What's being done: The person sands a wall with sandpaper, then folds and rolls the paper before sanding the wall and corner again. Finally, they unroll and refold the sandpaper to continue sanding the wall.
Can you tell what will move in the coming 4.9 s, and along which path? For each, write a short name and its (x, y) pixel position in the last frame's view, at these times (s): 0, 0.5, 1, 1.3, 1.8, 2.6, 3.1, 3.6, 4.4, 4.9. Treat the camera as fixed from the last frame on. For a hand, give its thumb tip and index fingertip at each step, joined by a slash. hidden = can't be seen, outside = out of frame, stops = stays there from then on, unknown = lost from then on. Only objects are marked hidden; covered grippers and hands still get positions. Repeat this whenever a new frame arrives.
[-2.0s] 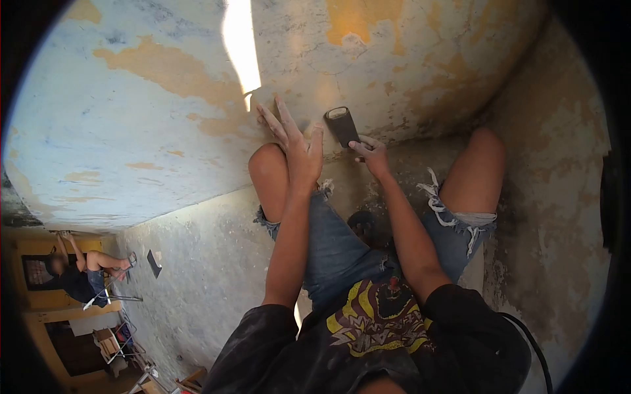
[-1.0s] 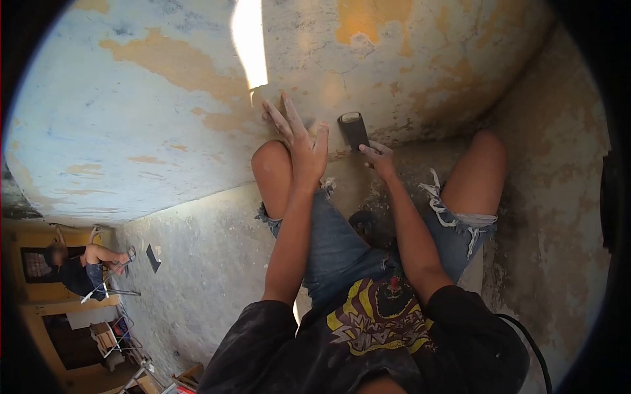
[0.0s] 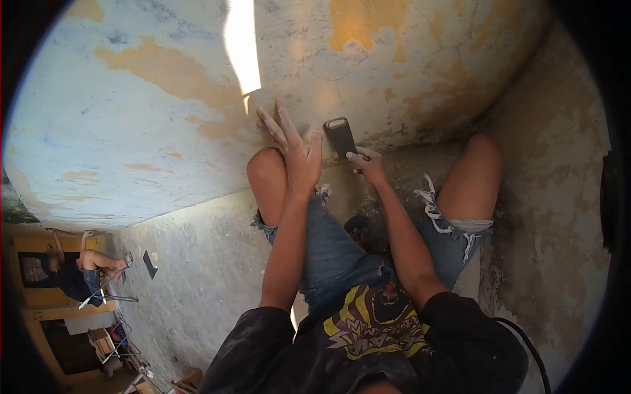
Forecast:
dark sandpaper wrapped around a block: (340, 138) (357, 98) (325, 126) (335, 111) (372, 125) (357, 102) (331, 125) (327, 130) (348, 116) (333, 111)
left hand: (317, 130)/(277, 101) (285, 143)/(288, 129) (251, 142)/(291, 123) (280, 122)/(312, 127) (361, 113)/(364, 102) (367, 117)/(359, 96) (340, 137)/(316, 107) (345, 138)/(315, 114) (360, 126)/(340, 104) (337, 121)/(298, 94)
right hand: (348, 153)/(350, 151) (356, 126)/(357, 111) (342, 143)/(340, 139) (362, 125)/(359, 120) (390, 144)/(390, 131) (379, 129)/(371, 123) (361, 125)/(351, 130) (362, 122)/(347, 128) (384, 114)/(367, 126) (378, 126)/(360, 123)

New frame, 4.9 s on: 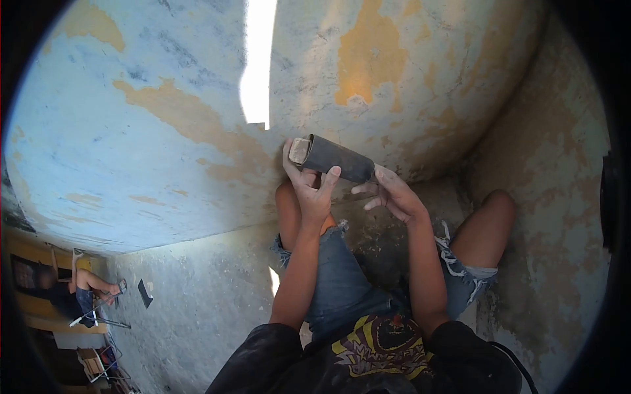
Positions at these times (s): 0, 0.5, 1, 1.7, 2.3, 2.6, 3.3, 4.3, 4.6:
dark sandpaper wrapped around a block: (334, 159) (340, 163) (340, 161) (337, 165) (346, 176) (352, 175) (362, 193) (360, 166) (362, 169)
left hand: (338, 168)/(304, 143) (337, 169)/(299, 149) (338, 167)/(300, 144) (320, 162)/(294, 147) (332, 161)/(316, 143) (330, 163)/(310, 145) (341, 171)/(305, 140) (348, 167)/(345, 159) (357, 170)/(351, 158)
right hand: (375, 172)/(358, 168) (383, 168)/(372, 173) (374, 175)/(365, 169) (375, 187)/(371, 157) (368, 209)/(358, 163) (380, 205)/(369, 161) (382, 215)/(367, 179) (391, 171)/(383, 161) (394, 171)/(388, 164)

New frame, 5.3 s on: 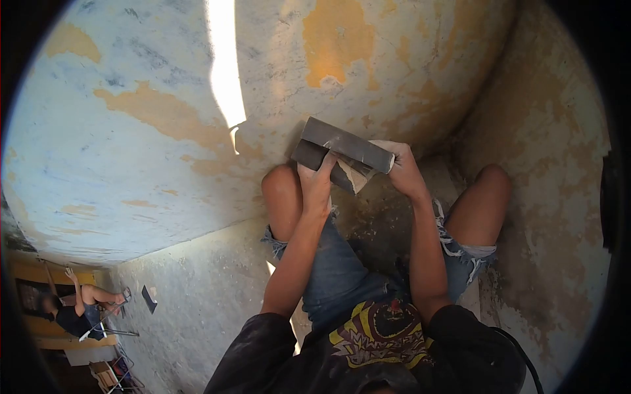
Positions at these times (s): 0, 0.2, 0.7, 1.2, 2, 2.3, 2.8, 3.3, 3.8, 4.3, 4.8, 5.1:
dark sandpaper wrapped around a block: (342, 155) (344, 153) (344, 152) (341, 153) (321, 164) (327, 171) (335, 184) (328, 177) (353, 148) stops
left hand: (335, 151)/(323, 137) (335, 152)/(327, 139) (337, 154)/(330, 140) (328, 150)/(318, 136) (318, 151)/(315, 150) (327, 152)/(327, 152) (363, 171)/(340, 136) (325, 159)/(344, 131) (322, 154)/(323, 126) (329, 149)/(333, 138) (333, 150)/(333, 140) (323, 146)/(332, 137)
right hand: (374, 158)/(362, 147) (378, 154)/(369, 144) (380, 157)/(370, 146) (374, 157)/(363, 145) (363, 195)/(349, 152) (358, 169)/(349, 151) (355, 200)/(344, 185) (348, 190)/(343, 182) (363, 171)/(357, 165) (364, 155)/(352, 159) (374, 137)/(356, 151) (373, 140)/(372, 155)

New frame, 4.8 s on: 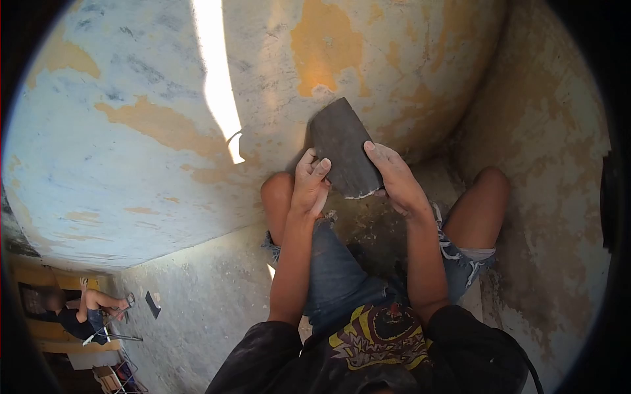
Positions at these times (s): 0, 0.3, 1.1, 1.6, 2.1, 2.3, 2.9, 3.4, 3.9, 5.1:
dark sandpaper wrapped around a block: (346, 149) (349, 152) (339, 159) (346, 161) (349, 173) (356, 175) (339, 176) (339, 174) (333, 180) (340, 162)
left hand: (327, 158)/(328, 148) (317, 154)/(327, 144) (341, 163)/(340, 159) (353, 172)/(350, 163) (347, 170)/(347, 162) (359, 180)/(356, 166) (342, 168)/(336, 165) (347, 166)/(341, 167) (340, 165)/(337, 157) (346, 165)/(344, 164)
right hand: (366, 144)/(349, 158) (366, 147)/(366, 161) (350, 175)/(358, 167) (359, 181)/(364, 159) (395, 145)/(397, 149) (371, 170)/(371, 166) (358, 170)/(354, 203) (344, 198)/(356, 195) (342, 213)/(351, 202) (358, 185)/(359, 172)

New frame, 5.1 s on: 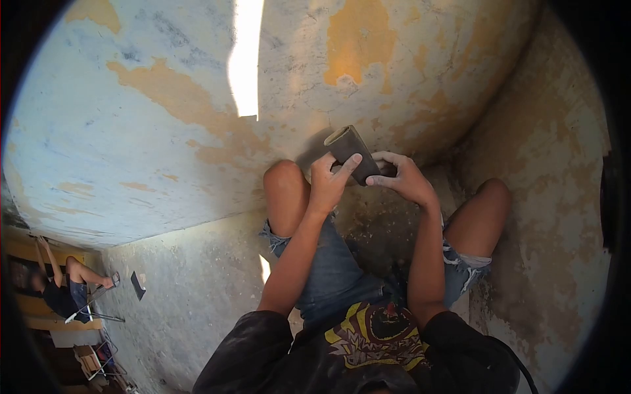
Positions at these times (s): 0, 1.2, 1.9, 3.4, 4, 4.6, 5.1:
dark sandpaper wrapped around a block: (353, 156) (375, 164) (373, 171) (373, 177) (369, 169) (359, 158) (363, 161)
left hand: (360, 159)/(356, 158) (390, 197)/(354, 131) (380, 200)/(362, 135) (384, 204)/(378, 163) (374, 168)/(347, 133) (361, 159)/(355, 147) (363, 162)/(358, 147)
right hand: (369, 181)/(370, 167) (379, 183)/(385, 185) (379, 158)/(369, 178) (383, 165)/(377, 179) (374, 178)/(371, 181) (360, 178)/(360, 165) (365, 168)/(365, 157)

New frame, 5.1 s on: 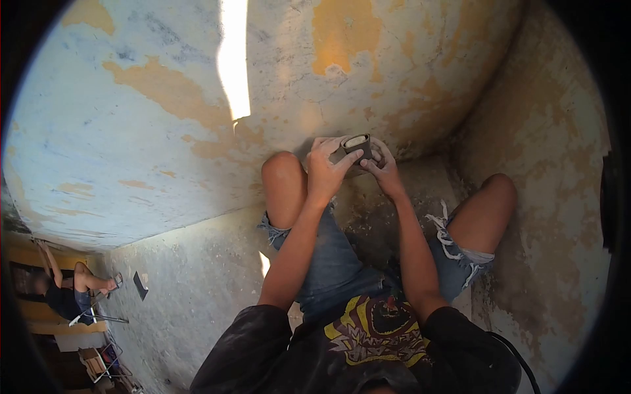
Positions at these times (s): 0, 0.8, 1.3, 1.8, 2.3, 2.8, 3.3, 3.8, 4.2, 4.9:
dark sandpaper wrapped around a block: (357, 151) (370, 150) (375, 149) (374, 136) (380, 148) (376, 150) (377, 132) (386, 143) (386, 136) (398, 150)
left hand: (357, 151)/(351, 137) (316, 134)/(305, 116) (329, 128)/(296, 96) (328, 129)/(288, 95) (324, 124)/(282, 92) stops
right hand: (360, 159)/(360, 147) (374, 159)/(374, 156) (380, 163)/(381, 159) (378, 151)/(379, 148) (382, 153)/(382, 152) (380, 160)/(379, 161) (379, 149)/(378, 151) (385, 154)/(385, 151) (389, 150)/(394, 145) (397, 162)/(400, 158)

